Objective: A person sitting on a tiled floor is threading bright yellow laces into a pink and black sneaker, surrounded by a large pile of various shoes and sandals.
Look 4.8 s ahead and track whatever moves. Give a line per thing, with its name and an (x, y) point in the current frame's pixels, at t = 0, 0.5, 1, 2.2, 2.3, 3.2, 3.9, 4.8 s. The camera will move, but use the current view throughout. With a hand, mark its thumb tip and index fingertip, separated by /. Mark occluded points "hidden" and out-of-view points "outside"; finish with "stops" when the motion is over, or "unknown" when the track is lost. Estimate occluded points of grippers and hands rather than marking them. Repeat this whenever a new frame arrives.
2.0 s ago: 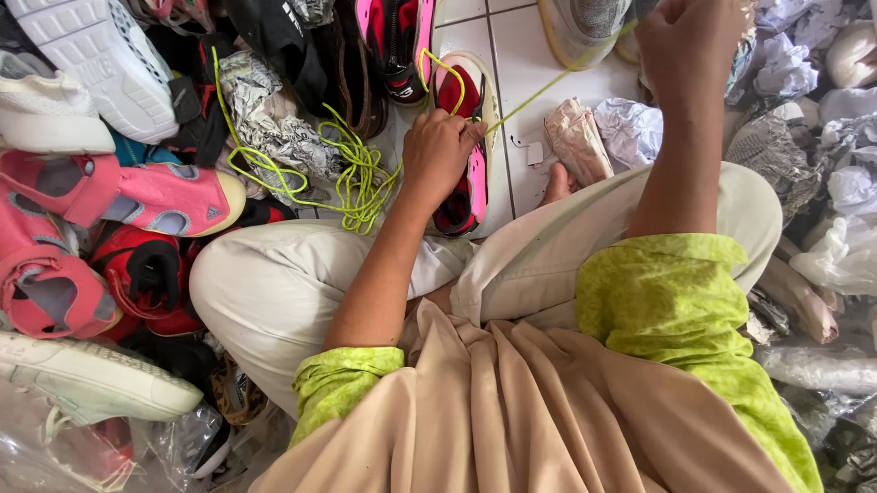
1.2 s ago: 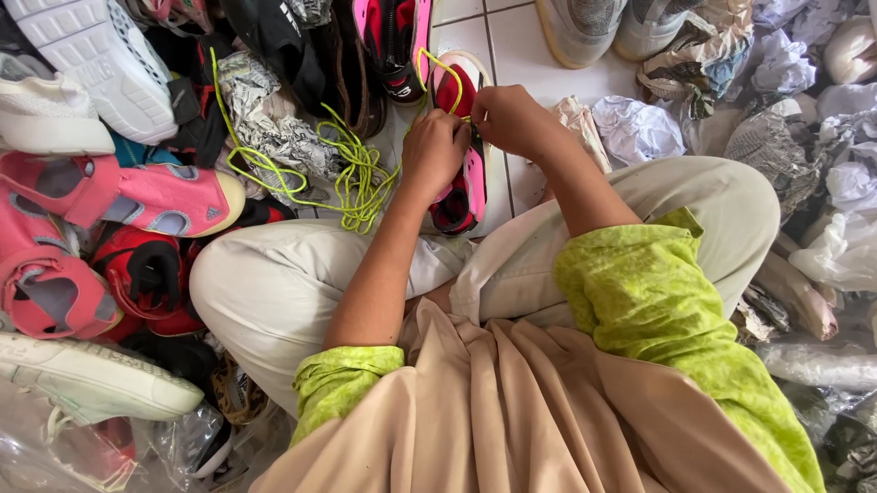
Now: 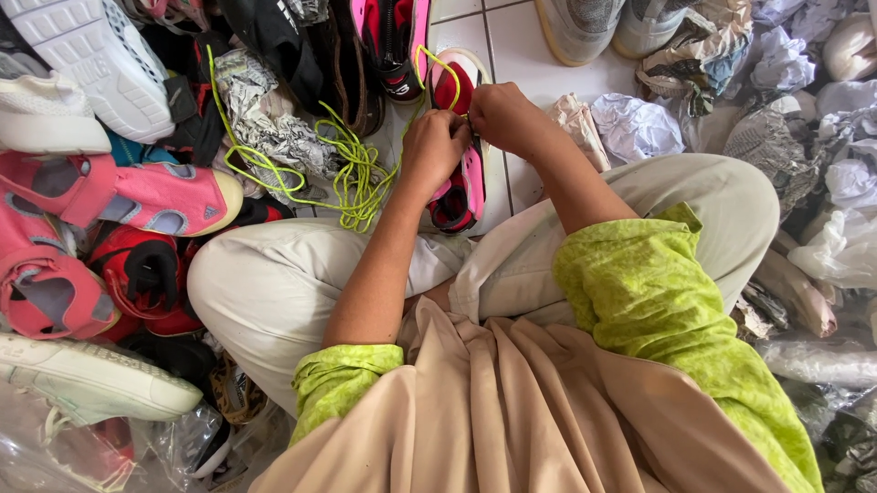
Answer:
bright yellow shoelace: (462, 115) (465, 117) (467, 115) (474, 104) (475, 100) (451, 98) (465, 95) (448, 114)
left hand: (463, 129)/(461, 138) (462, 128)/(465, 131) (464, 127)/(462, 131) (459, 137)/(466, 124) (470, 132)/(473, 106) (407, 55)/(416, 52) (465, 104)/(474, 106) (402, 90)/(426, 97)
right hand: (485, 117)/(489, 128) (486, 123)/(498, 133) (487, 123)/(477, 106) (475, 27)/(470, 48) (488, 19)/(473, 38) (468, 121)/(477, 129) (463, 50)/(456, 60) (508, 137)/(500, 145)

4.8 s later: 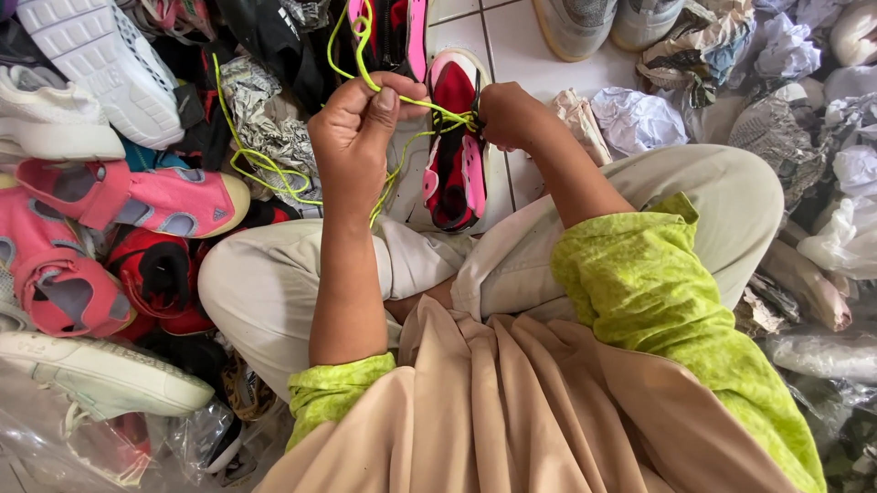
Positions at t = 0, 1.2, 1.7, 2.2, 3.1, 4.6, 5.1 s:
bright yellow shoelace: (438, 110) (434, 131) (445, 119) (445, 117) (447, 121) (393, 87) (391, 80)
left hand: (392, 87)/(417, 93) (407, 145)/(411, 148) (417, 153)/(425, 134) (419, 148)/(424, 131) (410, 143)/(411, 143) (325, 68)/(344, 87) (403, 82)/(393, 37)
right hand: (508, 135)/(501, 143) (471, 111)/(478, 122) (474, 112)/(476, 111) (466, 109)/(473, 107) (491, 95)/(491, 98) outside/(475, 14) (401, 80)/(404, 87)

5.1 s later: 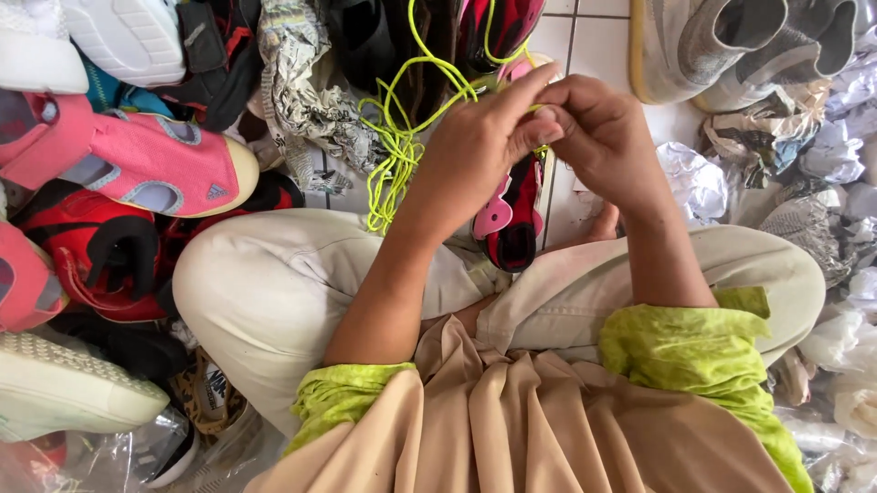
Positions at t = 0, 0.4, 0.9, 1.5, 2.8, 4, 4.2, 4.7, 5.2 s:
pink and black sneaker: (517, 178) (517, 178) (517, 178) (518, 169) (517, 167) (521, 166) (527, 167) (541, 171) (532, 165)
bright yellow shoelace: (529, 110) (479, 54) (522, 131) (513, 138) (505, 127) (536, 138) (547, 140) (567, 132) (561, 130)
left hand: (560, 128)/(554, 61) (314, 63)/(320, 83) (525, 142)/(503, 143) (496, 149)/(493, 149) (489, 135)/(486, 157) (510, 140)/(516, 141) (532, 135)/(527, 140) (564, 119)/(570, 102) (541, 137)/(538, 139)
right hand: (537, 111)/(531, 117) (628, 54)/(629, 54) (520, 124)/(523, 125) (525, 135)/(521, 133) (520, 144)/(515, 140) outside/(859, 82) (681, 48)/(693, 27) (638, 62)/(636, 90) (783, 36)/(805, 66)

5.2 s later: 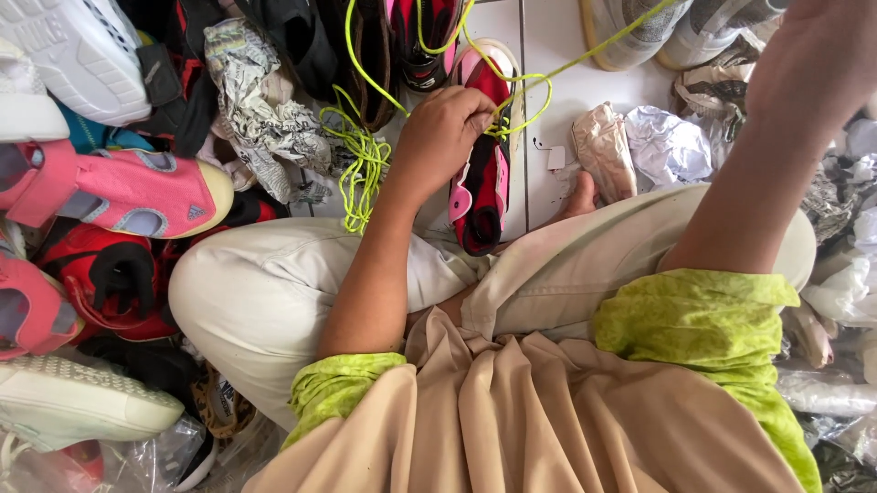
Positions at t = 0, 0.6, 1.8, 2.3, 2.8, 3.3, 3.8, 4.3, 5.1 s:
bright yellow shoelace: (504, 110) (489, 87) (480, 119) (479, 122) (484, 119) (499, 93) (487, 122) (491, 116) (478, 120)
left hand: (488, 119)/(486, 121) (486, 91)/(493, 81) (463, 106)/(460, 108) (443, 102)/(446, 108) (465, 99)/(460, 98) (482, 87)/(484, 63) (384, 50)/(373, 28) (324, 41)/(302, 10) (463, 82)/(487, 71)
right hand: outside/(729, 4) (482, 114)/(502, 126) (515, 133)/(519, 140) (513, 130)/(514, 139) (485, 100)/(516, 110) (534, 73)/(552, 73) (590, 19)/(618, 2) unknown

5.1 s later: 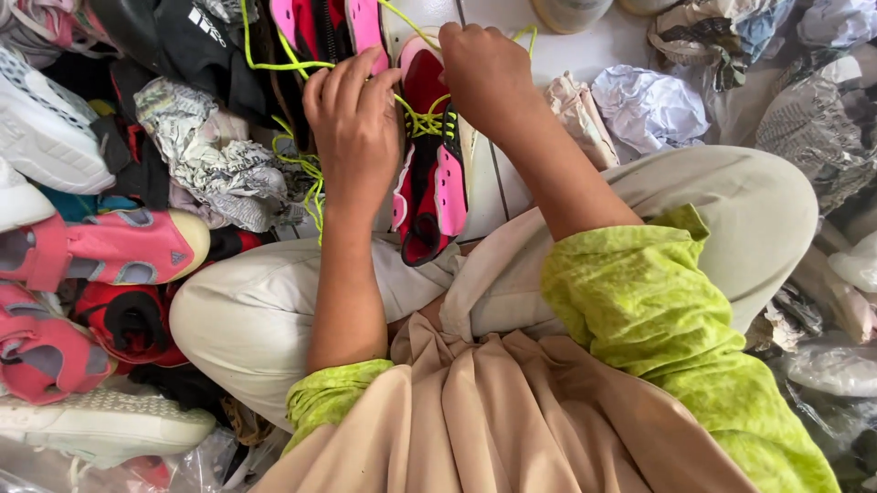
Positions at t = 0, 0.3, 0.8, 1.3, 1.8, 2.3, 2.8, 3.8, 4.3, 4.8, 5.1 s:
bright yellow shoelace: (422, 120) (427, 117) (379, 122) (327, 85) (397, 145) (420, 134) (422, 154) (410, 117) (415, 113) (401, 121) (407, 118)
left hand: (379, 93)/(400, 76) (394, 95)/(402, 77) (314, 105)/(339, 82) (12, 225)/(7, 193) (195, 179)/(197, 151) (316, 156)/(323, 135) (359, 155)/(357, 135) (416, 148)/(408, 142) (408, 138)/(407, 142) (388, 134)/(401, 135) (392, 137)/(407, 139)
right hand: (450, 77)/(459, 52) (427, 74)/(431, 72) (429, 141)/(435, 144) outside/(507, 5) outside/(514, 8) (401, 38)/outside (468, 68)/(421, 30) (417, 80)/(428, 104) (431, 106)/(424, 113) (413, 125)/(405, 133) (427, 130)/(420, 137)

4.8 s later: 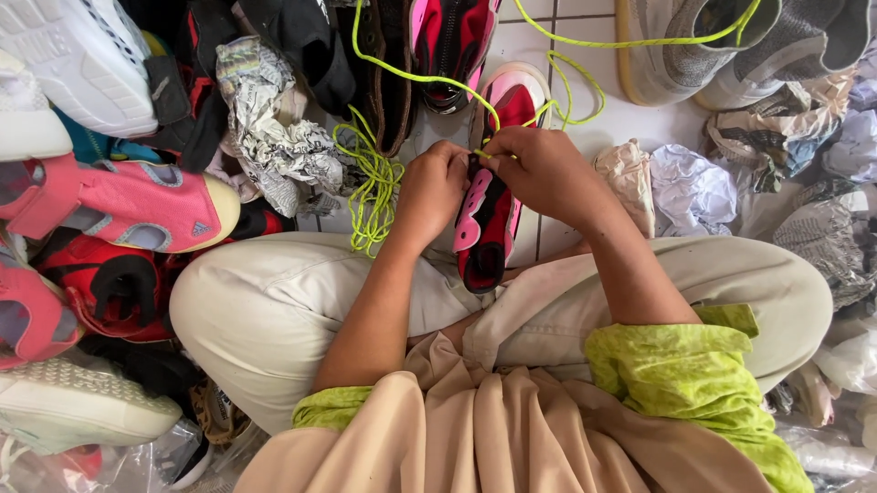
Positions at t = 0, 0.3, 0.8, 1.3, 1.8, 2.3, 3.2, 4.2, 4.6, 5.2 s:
bright yellow shoelace: (488, 151) (487, 147) (485, 146) (482, 145) (481, 144) (486, 141) (491, 132) (462, 168) (423, 176) (455, 194)
left hand: (463, 156)/(471, 159) (458, 158)/(469, 163) (457, 157)/(468, 162) (457, 155)/(469, 161) (458, 156)/(469, 159) (457, 160)/(470, 166) (463, 166)/(469, 157) (418, 166)/(417, 160) (274, 178)/(277, 173) (388, 186)/(403, 153)
right hand: (501, 158)/(487, 162) (504, 163)/(493, 168) (510, 156)/(495, 154) (499, 153)/(498, 153) (493, 152)/(491, 156) (494, 167)/(493, 167) (494, 162)/(501, 172) (500, 163)/(495, 164) (529, 150)/(506, 147) (508, 158)/(490, 160)

